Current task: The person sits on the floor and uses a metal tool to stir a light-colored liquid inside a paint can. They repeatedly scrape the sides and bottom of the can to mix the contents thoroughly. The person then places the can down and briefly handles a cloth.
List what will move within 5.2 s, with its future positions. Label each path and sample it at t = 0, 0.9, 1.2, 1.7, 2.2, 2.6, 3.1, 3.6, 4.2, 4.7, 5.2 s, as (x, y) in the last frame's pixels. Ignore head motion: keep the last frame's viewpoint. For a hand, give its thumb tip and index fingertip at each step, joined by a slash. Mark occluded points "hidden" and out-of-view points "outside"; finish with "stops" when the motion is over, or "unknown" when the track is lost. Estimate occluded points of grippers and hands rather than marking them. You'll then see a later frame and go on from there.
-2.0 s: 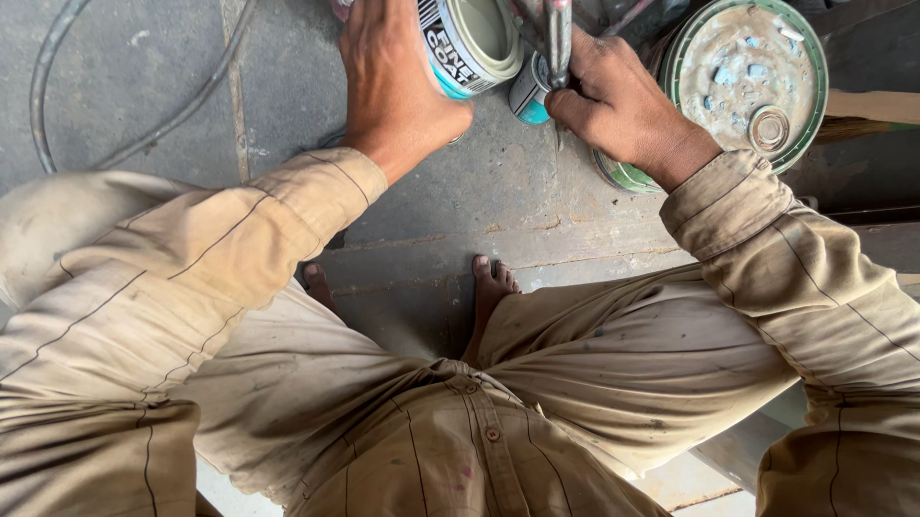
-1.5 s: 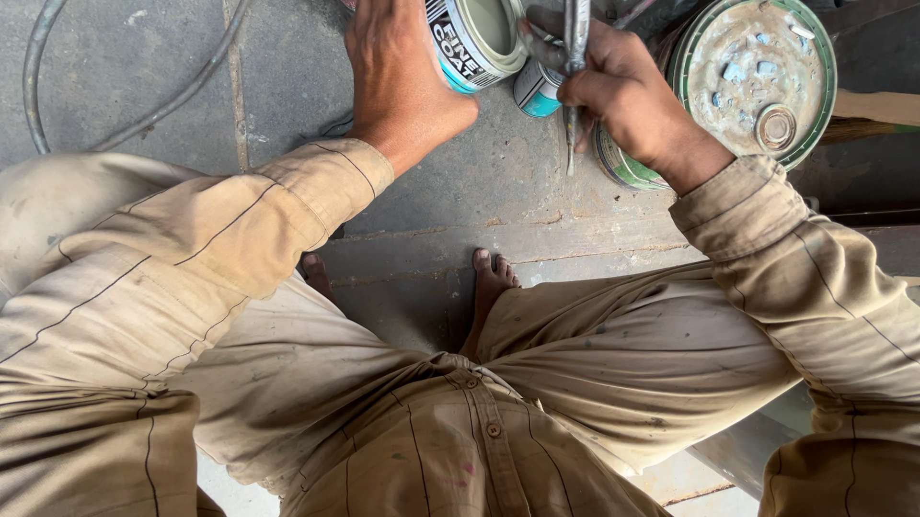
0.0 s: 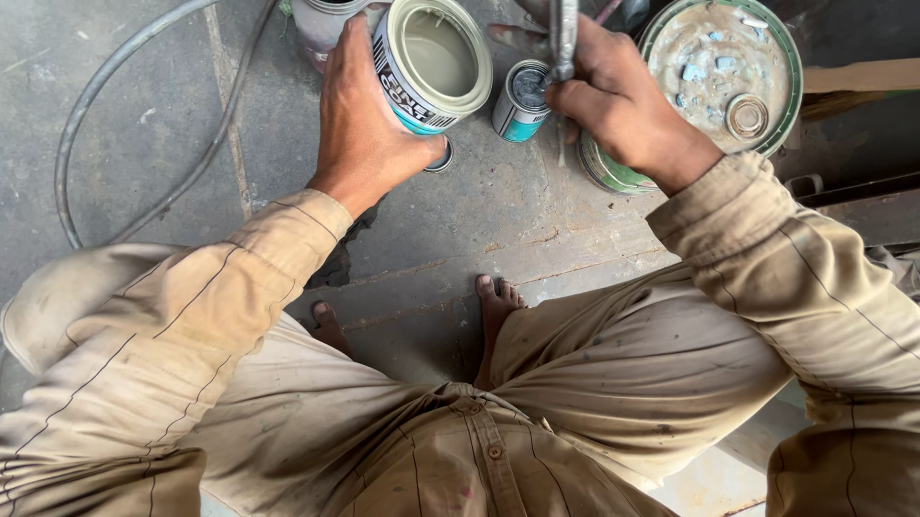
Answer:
metal screwdriver with red-tipped handle: (562, 60) (520, 81) (518, 82) (515, 88) (526, 94) (512, 82) (535, 93) (513, 77) (500, 91) (501, 99) (522, 68)
left hand: (440, 133)/(378, 18) (430, 122)/(393, 33) (431, 121)/(393, 36) (425, 122)/(381, 30) (427, 130)/(373, 17) (441, 136)/(378, 20) (439, 138)/(374, 23) (430, 128)/(374, 14) (419, 120)/(376, 19) (427, 123)/(366, 9) (428, 126)/(368, 12)
right hand: (563, 101)/(521, 16) (520, 109)/(504, 66) (518, 111)/(504, 73) (515, 118)/(483, 64) (529, 120)/(485, 88) (512, 126)/(463, 38) (540, 134)/(486, 46) (523, 113)/(496, 23) (503, 124)/(477, 54) (497, 122)/(476, 78) (524, 92)/(472, 21)

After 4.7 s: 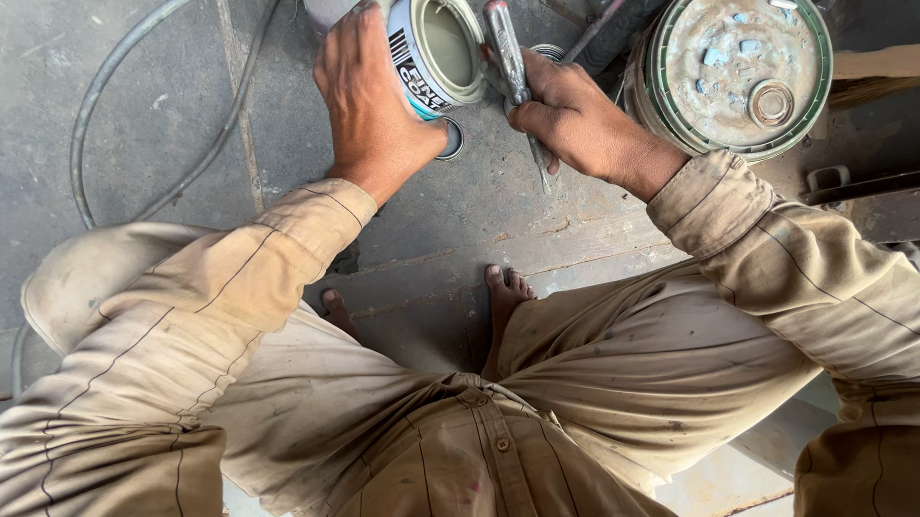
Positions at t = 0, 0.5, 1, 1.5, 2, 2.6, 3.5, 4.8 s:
white and teal Fine Coat paint can: (436, 56) (434, 47) (438, 47) (449, 43) (442, 35) (442, 41) (432, 37) (445, 46)
metal screwdriver with red-tipped handle: (517, 89) (541, 57) (531, 95) (544, 55) (526, 70) (528, 76) (509, 106) (530, 65)
left hand: (441, 113)/outside (442, 116)/outside (448, 118)/outside (452, 111)/outside (442, 100)/outside (434, 97)/outside (431, 108)/outside (427, 82)/outside
right hand: (514, 112)/(492, 68) (543, 82)/(490, 8) (532, 133)/(485, 55) (546, 93)/outside (528, 108)/outside (529, 109)/(498, 42) (519, 146)/(495, 89) (530, 100)/outside

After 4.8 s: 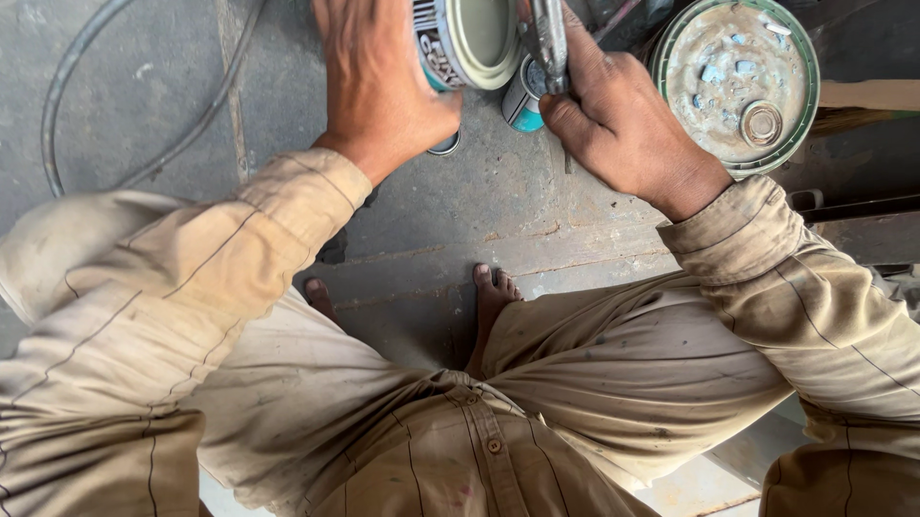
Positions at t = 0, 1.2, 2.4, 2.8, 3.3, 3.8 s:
white and teal Fine Coat paint can: (466, 40) (466, 51) (458, 40) (461, 57) (456, 18) (471, 38)
metal screwdriver with red-tipped handle: (555, 66) (598, 84) (663, 24) (631, 7) (640, 27) (643, 21)
left hand: (443, 76)/outside (474, 105)/outside (479, 120)/(459, 4) (485, 136)/outside (481, 108)/outside (471, 123)/outside
right hand: (551, 103)/outside (594, 100)/(552, 26) (656, 47)/outside (622, 77)/outside (618, 52)/(599, 5) (624, 52)/outside

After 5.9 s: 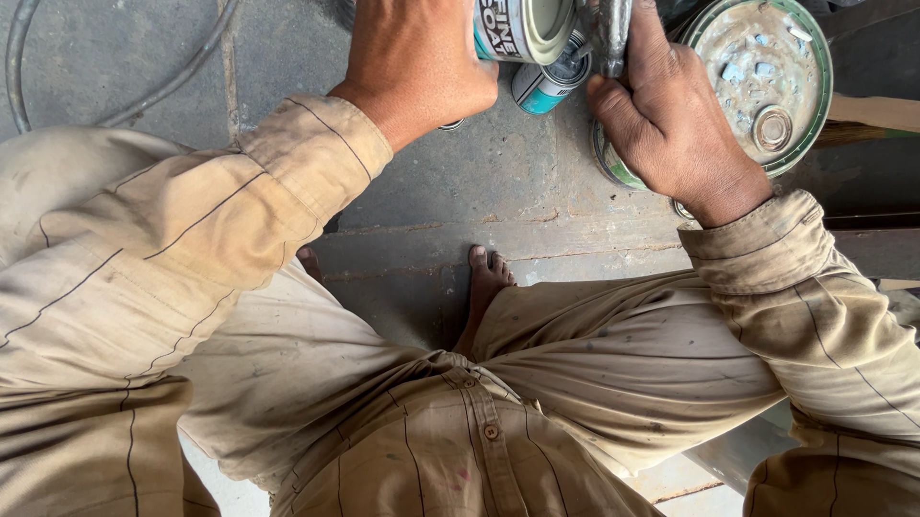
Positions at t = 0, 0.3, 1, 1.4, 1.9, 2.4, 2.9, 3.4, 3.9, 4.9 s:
white and teal Fine Coat paint can: (523, 29) (525, 33) (510, 27) (513, 15) (554, 38) (543, 25) (538, 8) (539, 49) (545, 97) (535, 57)
metal screwdriver with red-tipped handle: (614, 46) (617, 47) (640, 59) (642, 48) outside outside (746, 17) outside (710, 30) outside
left hand: (481, 59)/(474, 8) (483, 62)/(478, 23) (493, 73)/outside (500, 82)/outside (532, 117)/outside (526, 105)/outside (521, 89)/outside (518, 121)/outside (511, 159)/(529, 21) (514, 132)/outside
right hand: (598, 87)/outside (598, 78)/outside (631, 73)/outside (630, 91)/outside outside outside (712, 20)/outside outside (628, 65)/outside outside

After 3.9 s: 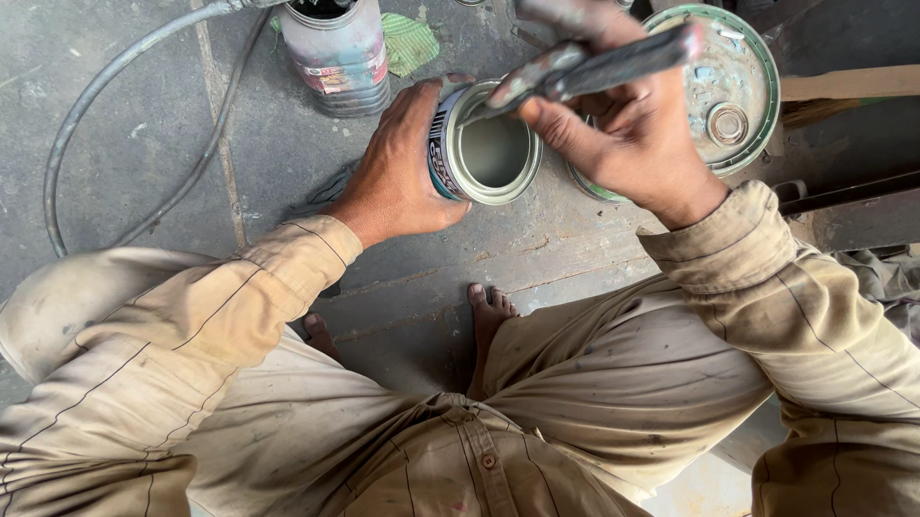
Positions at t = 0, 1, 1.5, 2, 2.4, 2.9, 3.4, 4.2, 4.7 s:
white and teal Fine Coat paint can: (484, 142) (470, 110) (461, 100) (463, 109) (479, 124) (467, 127) (468, 121) (481, 140) (475, 128)
metal screwdriver with red-tipped handle: (582, 78) (568, 45) (576, 35) (574, 19) (574, 30) (552, 101) (577, 70) (569, 39) (554, 45)
left hand: (468, 200)/(455, 84) (467, 175)/(408, 57) (460, 167)/(407, 45) (461, 173)/(420, 54) (465, 188)/(447, 70) (452, 194)/(435, 71) (458, 190)/(431, 61) (460, 200)/(435, 76) (466, 193)/(435, 67)
right hand: (525, 115)/(543, 16) (560, 27)/outside (564, 36)/(581, 9) (581, 16)/outside (556, 39)/(558, 12) (517, 161)/(489, 123) (551, 100)/(542, 56) (548, 55)/(552, 26) (544, 54)/(557, 5)

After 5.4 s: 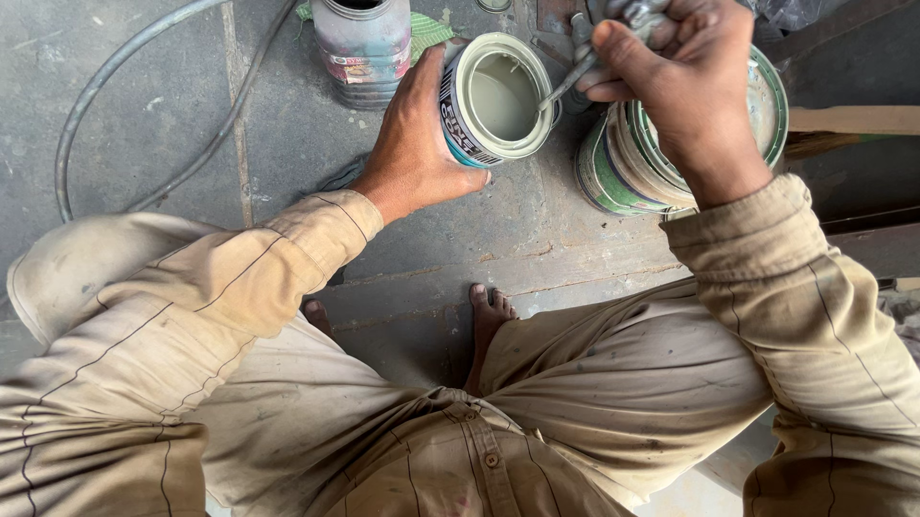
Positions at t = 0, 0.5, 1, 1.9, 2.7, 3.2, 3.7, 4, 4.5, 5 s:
white and teal Fine Coat paint can: (496, 101) (488, 89) (488, 90) (469, 73) (445, 72) (452, 67) (448, 69) (470, 99) (487, 120) (478, 99)
metal screwdriver with red-tipped handle: (604, 49) (639, 51) (649, 35) (602, 83) (527, 137) (564, 87) (627, 57) (597, 43) (577, 59) (568, 66)
left hand: (487, 173)/(451, 44) (481, 161)/(445, 38) (479, 160)/(443, 34) (467, 143)/(433, 27) (435, 130)/(395, 25) (454, 136)/(397, 25) (451, 129)/(390, 17) (466, 157)/(433, 48) (479, 177)/(460, 65) (476, 165)/(419, 46)
right hand: (595, 22)/(599, 8) (600, 68)/(614, 35) (624, 49)/(629, 22) (579, 126)/(572, 116) (513, 175)/(507, 169) (538, 126)/(532, 115) (588, 96)/(582, 86) (624, 23)/(621, 14) (569, 42)/(579, 29) (584, 26)/(580, 15)

